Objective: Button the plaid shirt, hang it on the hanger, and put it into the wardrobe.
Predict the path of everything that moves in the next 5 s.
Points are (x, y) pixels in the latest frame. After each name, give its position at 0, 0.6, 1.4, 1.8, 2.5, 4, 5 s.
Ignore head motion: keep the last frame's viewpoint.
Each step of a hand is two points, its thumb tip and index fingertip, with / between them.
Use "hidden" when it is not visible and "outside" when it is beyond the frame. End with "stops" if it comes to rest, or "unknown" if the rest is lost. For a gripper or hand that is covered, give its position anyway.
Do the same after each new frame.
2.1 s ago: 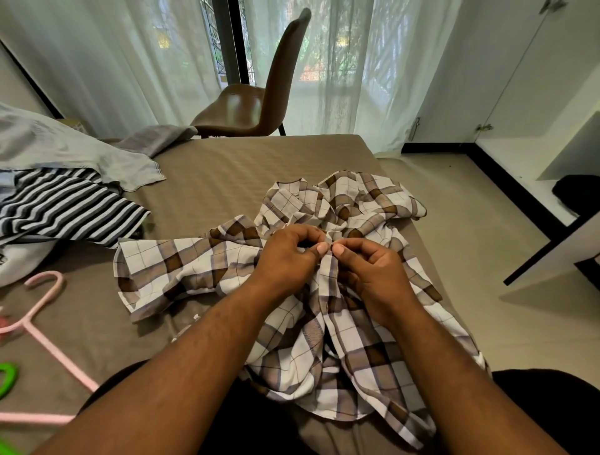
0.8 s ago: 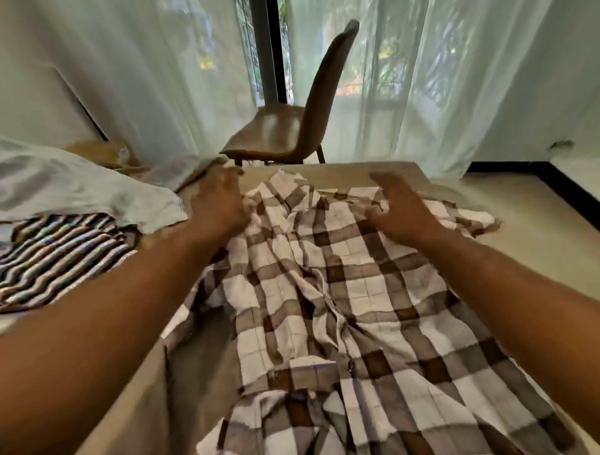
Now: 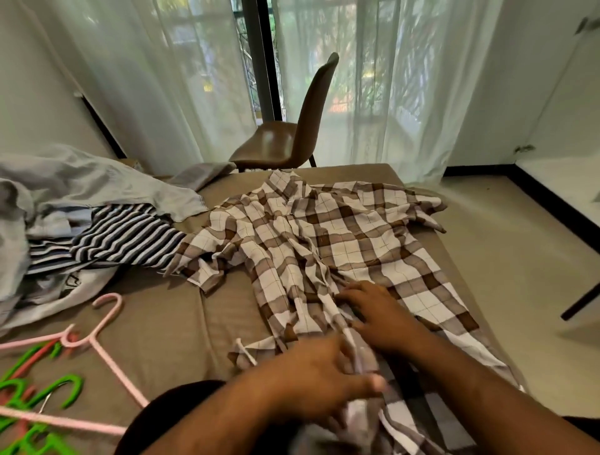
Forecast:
brown and white plaid shirt: (333, 286) (336, 285) (325, 267) (327, 268) (334, 271) (328, 266) (328, 266)
left hand: (384, 383)/(358, 366) (249, 242)/(228, 216) (249, 218)/(233, 202) (281, 351)/(287, 341) (342, 314)/(326, 291) (322, 295)/(323, 296) (332, 286)/(326, 295)
right hand: (335, 318)/(332, 294) (375, 209)/(379, 195) (365, 194)/(363, 183) (328, 333)/(340, 316) (358, 358)/(344, 322) (332, 295)/(331, 294) (330, 299)/(329, 293)

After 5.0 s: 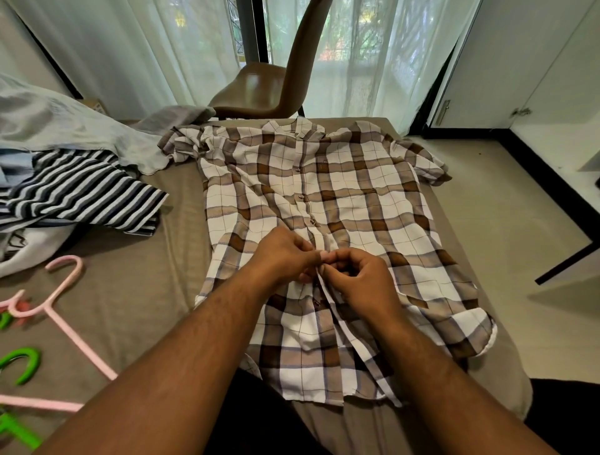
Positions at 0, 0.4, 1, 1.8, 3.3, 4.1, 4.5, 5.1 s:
left hand: (327, 252)/(320, 262) (320, 257)/(320, 257) (327, 259)/(322, 240) (327, 250)/(316, 241) (321, 297)/(323, 302) (334, 274)/(325, 290) (320, 280)/(320, 282) (321, 275)/(317, 245)
right hand: (324, 266)/(324, 260) (323, 266)/(327, 263) (331, 260)/(329, 264) (314, 285)/(332, 258) (334, 296)/(330, 298) (330, 293)/(332, 295) (328, 294)/(330, 287) (326, 284)/(327, 272)

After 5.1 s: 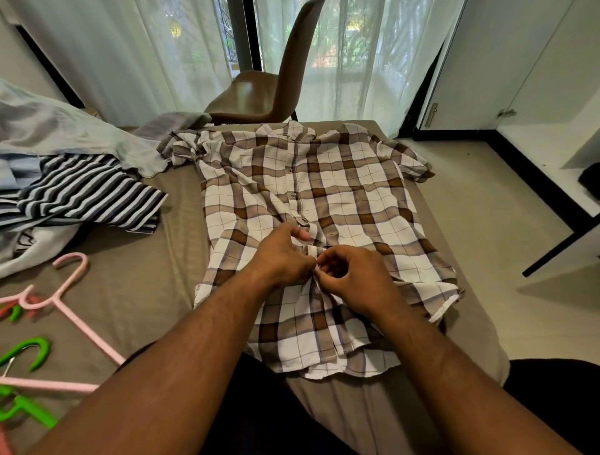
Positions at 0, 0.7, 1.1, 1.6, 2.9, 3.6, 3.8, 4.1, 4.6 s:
brown and white plaid shirt: (319, 225) (319, 223) (318, 222) (321, 225) (312, 237) (304, 238) (306, 246) (309, 252) (305, 235)
left hand: (311, 263)/(307, 236) (311, 251)/(311, 237) (313, 253)/(312, 239) (323, 255)/(321, 249) (215, 237)/(205, 236) (312, 291)/(293, 264) (281, 300)/(292, 284) (285, 317)/(293, 304) (189, 248)/(186, 246)
right hand: (316, 272)/(317, 261) (321, 259)/(318, 258) (326, 264)/(318, 258) (342, 296)/(343, 294) (413, 259)/(423, 240) (313, 285)/(302, 244) (330, 303)/(317, 282) (352, 313)/(349, 317) (280, 287)/(265, 283)

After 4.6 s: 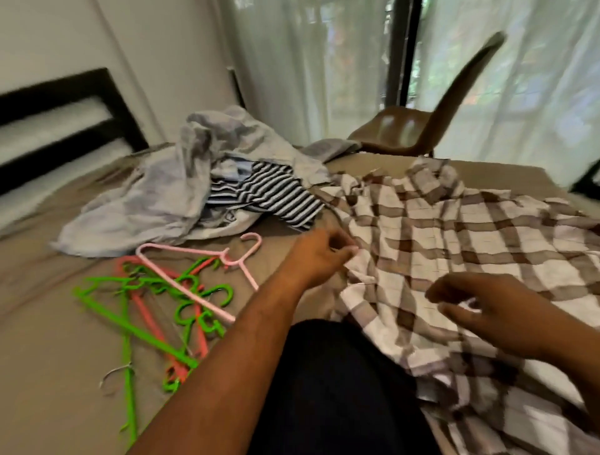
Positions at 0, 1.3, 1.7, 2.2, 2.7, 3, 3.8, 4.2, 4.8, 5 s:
brown and white plaid shirt: (459, 267) (459, 267) (459, 267) (442, 277) (458, 261) (453, 262) (449, 245) (446, 257) (450, 270) (452, 265)
pink plastic hanger: (230, 267) (525, 179) (578, 222) outside (538, 111) (452, 153) (469, 157) (467, 181) (480, 190) (485, 206)
left hand: (357, 251)/(352, 249) (492, 215)/(497, 215) (504, 192)/(497, 195) (416, 172)/(413, 183) (406, 151)/(412, 161) (384, 150)/(395, 158) (361, 151)/(370, 165) (354, 166)/(364, 170) (380, 167)/(378, 175) (376, 143)/(376, 143)
right hand: (438, 309)/(426, 301) (547, 200)/(532, 186) (537, 205)/(522, 197) (591, 210)/(597, 212) (512, 121)/(504, 108) (461, 170)/(452, 176) (489, 151)/(486, 158) (487, 185)/(480, 182) (498, 196)/(491, 195) (489, 204)/(488, 194)

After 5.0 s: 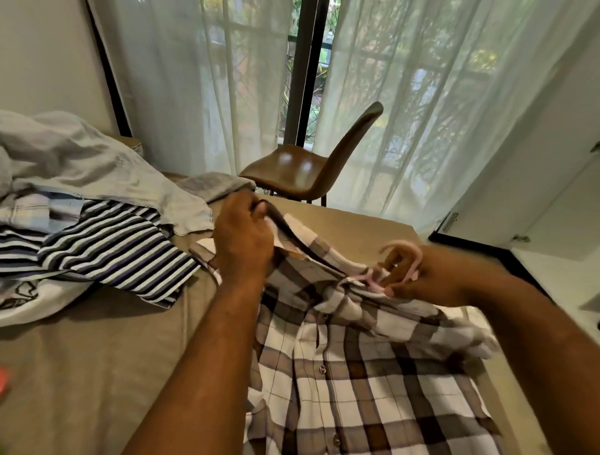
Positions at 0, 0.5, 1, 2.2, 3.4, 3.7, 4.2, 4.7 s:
brown and white plaid shirt: (347, 371) (358, 369) (365, 364) (358, 367) (357, 369) (358, 361) (413, 258) (497, 212)
pink plastic hanger: (373, 277) (383, 242) (386, 230) (387, 245) (377, 234) (371, 226) (444, 139) (566, 101)
left hand: (262, 202)/(263, 202) (359, 214)/(353, 220) (381, 213)/(372, 213) (367, 229)/(366, 222) (360, 223)/(357, 213) (352, 211)/(352, 205) (432, 129)/(430, 125) (543, 85)/(547, 85)
right hand: (381, 286)/(379, 273) (392, 226)/(394, 244) (382, 229)/(394, 212) (417, 239)/(431, 229) (433, 262)/(433, 251) (446, 218)/(433, 229) (471, 167)/(477, 168) (599, 127)/outside

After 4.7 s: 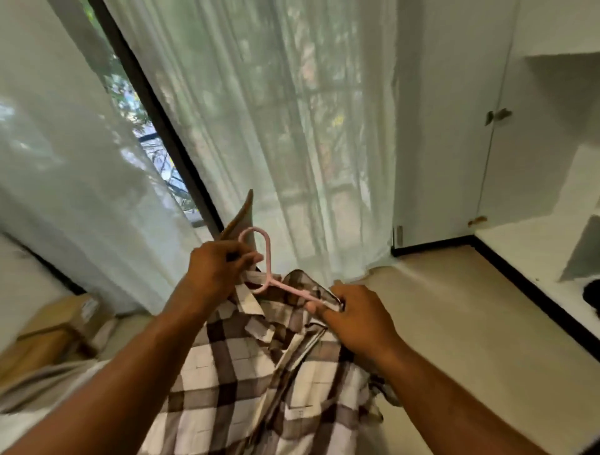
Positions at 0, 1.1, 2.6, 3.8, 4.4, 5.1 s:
brown and white plaid shirt: (272, 399) outside (518, 9) outside outside outside
pink plastic hanger: (269, 281) outside outside outside outside outside
left hand: (256, 259)/(258, 258) outside outside outside outside outside
right hand: (304, 301)/(315, 312) outside outside outside outside outside

